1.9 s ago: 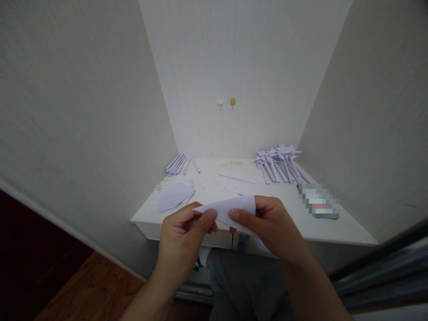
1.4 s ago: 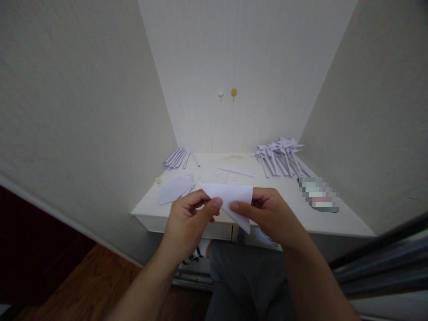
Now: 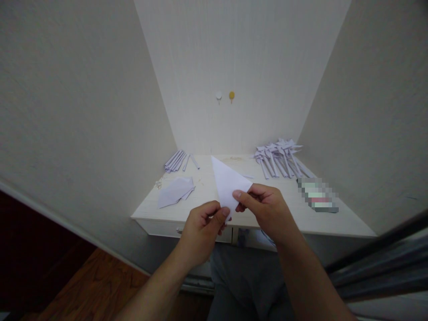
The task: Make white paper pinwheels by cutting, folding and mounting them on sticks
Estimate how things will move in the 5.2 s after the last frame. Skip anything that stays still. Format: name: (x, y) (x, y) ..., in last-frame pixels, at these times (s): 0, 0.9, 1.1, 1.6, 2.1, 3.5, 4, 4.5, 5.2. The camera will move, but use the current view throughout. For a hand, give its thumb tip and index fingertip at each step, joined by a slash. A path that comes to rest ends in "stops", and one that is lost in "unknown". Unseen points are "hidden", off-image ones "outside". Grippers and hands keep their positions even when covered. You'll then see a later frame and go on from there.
white paper square: (229, 185) (221, 206) (219, 203) (209, 192) (204, 192) (188, 199) (184, 197) (180, 194) (183, 196)
black-handled scissors: hidden hidden hidden (257, 195) (257, 195) (252, 197) (249, 197) (223, 218) (224, 230)
left hand: (232, 208)/(226, 227) (205, 197)/(205, 213) (201, 195)/(204, 204) (211, 201)/(210, 213) (206, 201)/(204, 210) (202, 206)/(202, 215) (202, 209)/(201, 211) (200, 204)/(199, 205) (201, 207)/(200, 214)
right hand: (232, 192)/(237, 205) (228, 200)/(235, 212) (221, 209)/(222, 210) (215, 213)/(222, 214) (216, 211)/(223, 217) (255, 198)/(256, 195) (248, 199)/(251, 200) (214, 236)/(226, 232) (214, 255)/(230, 243)

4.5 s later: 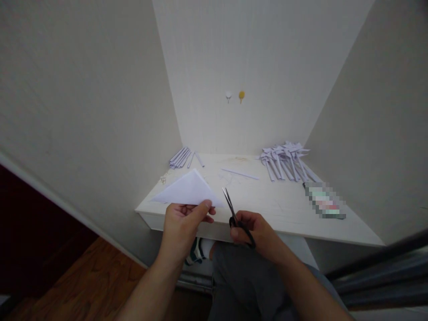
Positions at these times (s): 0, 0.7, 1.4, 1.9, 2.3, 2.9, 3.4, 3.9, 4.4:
white paper square: (191, 190) (194, 192) (195, 193) (200, 196) (203, 197) (210, 201) (211, 201) (213, 200) (220, 200)
black-handled scissors: (233, 217) (233, 229) (233, 230) (234, 232) (235, 230) (236, 227) (235, 228) (235, 225) (239, 219)
left hand: (212, 201)/(210, 202) (212, 204)/(211, 211) (213, 203)/(210, 216) (217, 208)/(213, 219) (221, 211)/(217, 222) (227, 215)/(221, 226) (219, 204)/(218, 210) (221, 204)/(220, 209) (227, 203)/(226, 209)
right hand: (225, 235)/(234, 231) (224, 254)/(238, 242) (225, 255)/(243, 245) (224, 258)/(242, 247) (225, 251)/(243, 243) (223, 245)/(240, 240) (223, 244)/(240, 241) (223, 237)/(238, 239) (225, 223)/(237, 230)

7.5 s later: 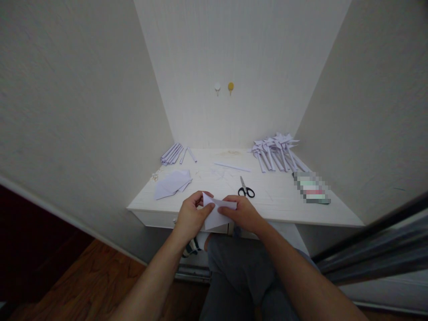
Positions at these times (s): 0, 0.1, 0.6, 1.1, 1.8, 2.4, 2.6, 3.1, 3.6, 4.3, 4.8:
white paper square: (216, 212) (220, 208) (221, 212) (218, 205) (214, 212) (207, 206) (207, 204) (207, 207) (209, 212) (211, 203) (210, 202)
left hand: (216, 205)/(213, 199) (217, 207)/(215, 199) (216, 207)/(219, 201) (205, 207)/(218, 200) (215, 204)/(212, 206) (205, 197)/(206, 202) (205, 197)/(206, 202) (206, 198)/(205, 200) (201, 196)/(198, 202) (209, 205)/(207, 217) (209, 211)/(206, 228)
right hand: (219, 211)/(222, 212) (219, 209)/(218, 206) (222, 206)/(222, 202) (226, 195)/(223, 191) (215, 209)/(220, 214) (214, 207)/(216, 211) (214, 208)/(217, 212) (215, 210)/(218, 215) (216, 210)/(219, 213) (218, 202)/(222, 208) (218, 200)/(222, 207)

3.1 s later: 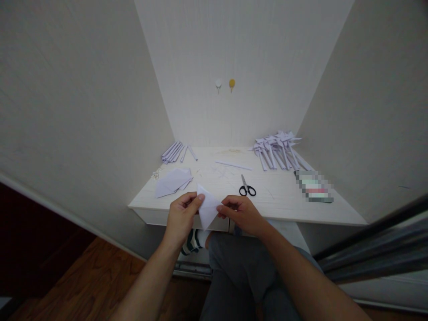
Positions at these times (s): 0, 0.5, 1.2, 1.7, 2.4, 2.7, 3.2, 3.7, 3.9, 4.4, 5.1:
white paper square: (208, 206) (210, 211) (212, 202) (211, 201) (179, 241) (176, 246) (201, 220) (200, 179) (201, 177) (210, 169) (187, 175)
left hand: (207, 196)/(205, 199) (202, 195)/(199, 200) (210, 203)/(207, 216) (210, 210)/(207, 227) (166, 223)/(170, 228) (157, 230)/(164, 224) (198, 248)/(191, 212) (173, 173)/(186, 180) (195, 166)/(196, 170) (202, 171)/(191, 164) (188, 170)/(186, 181)
right hand: (216, 208)/(219, 214) (217, 208)/(219, 212) (219, 200)/(223, 207) (218, 199)/(222, 206) (194, 235)/(202, 241) (191, 242)/(199, 248) (203, 231)/(213, 236) (208, 176)/(210, 166) (209, 171)/(215, 170) (216, 171)/(226, 177) (243, 186)/(248, 189)

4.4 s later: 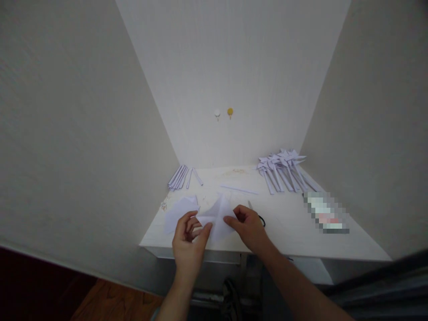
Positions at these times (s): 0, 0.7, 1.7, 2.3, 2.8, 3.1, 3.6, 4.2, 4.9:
white paper square: (217, 217) (195, 226) (176, 201) (189, 208) (190, 207) (201, 212) (208, 212) (202, 207) (185, 203)
black-handled scissors: (255, 215) (254, 216) (273, 228) (278, 242) (268, 234) (253, 207) (251, 200) (250, 238) (233, 253)
left hand: (209, 222)/(198, 213) (195, 223)/(194, 232) (173, 204)/(170, 199) (181, 210)/(179, 204) (181, 211)/(185, 211) (191, 215)/(195, 220) (201, 221)/(200, 219) (195, 215)/(193, 208) (175, 216)/(172, 207)
right hand: (223, 218)/(233, 223) (251, 222)/(257, 225) (276, 236)/(280, 238) (281, 251)/(287, 259) (254, 246)/(265, 258) (228, 226)/(230, 223) (224, 219)/(228, 221) (239, 259)/(244, 255) (220, 292)/(229, 284)

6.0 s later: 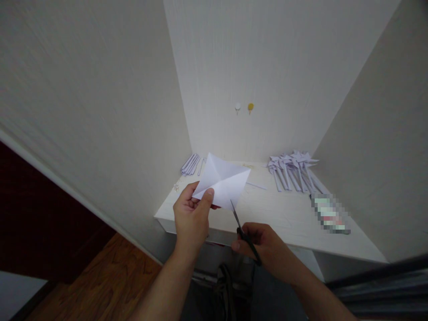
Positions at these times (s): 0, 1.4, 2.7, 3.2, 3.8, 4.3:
left hand: (215, 188)/(211, 185) (213, 189)/(209, 187) (217, 192)/(209, 186) (218, 193)/(210, 187) stops

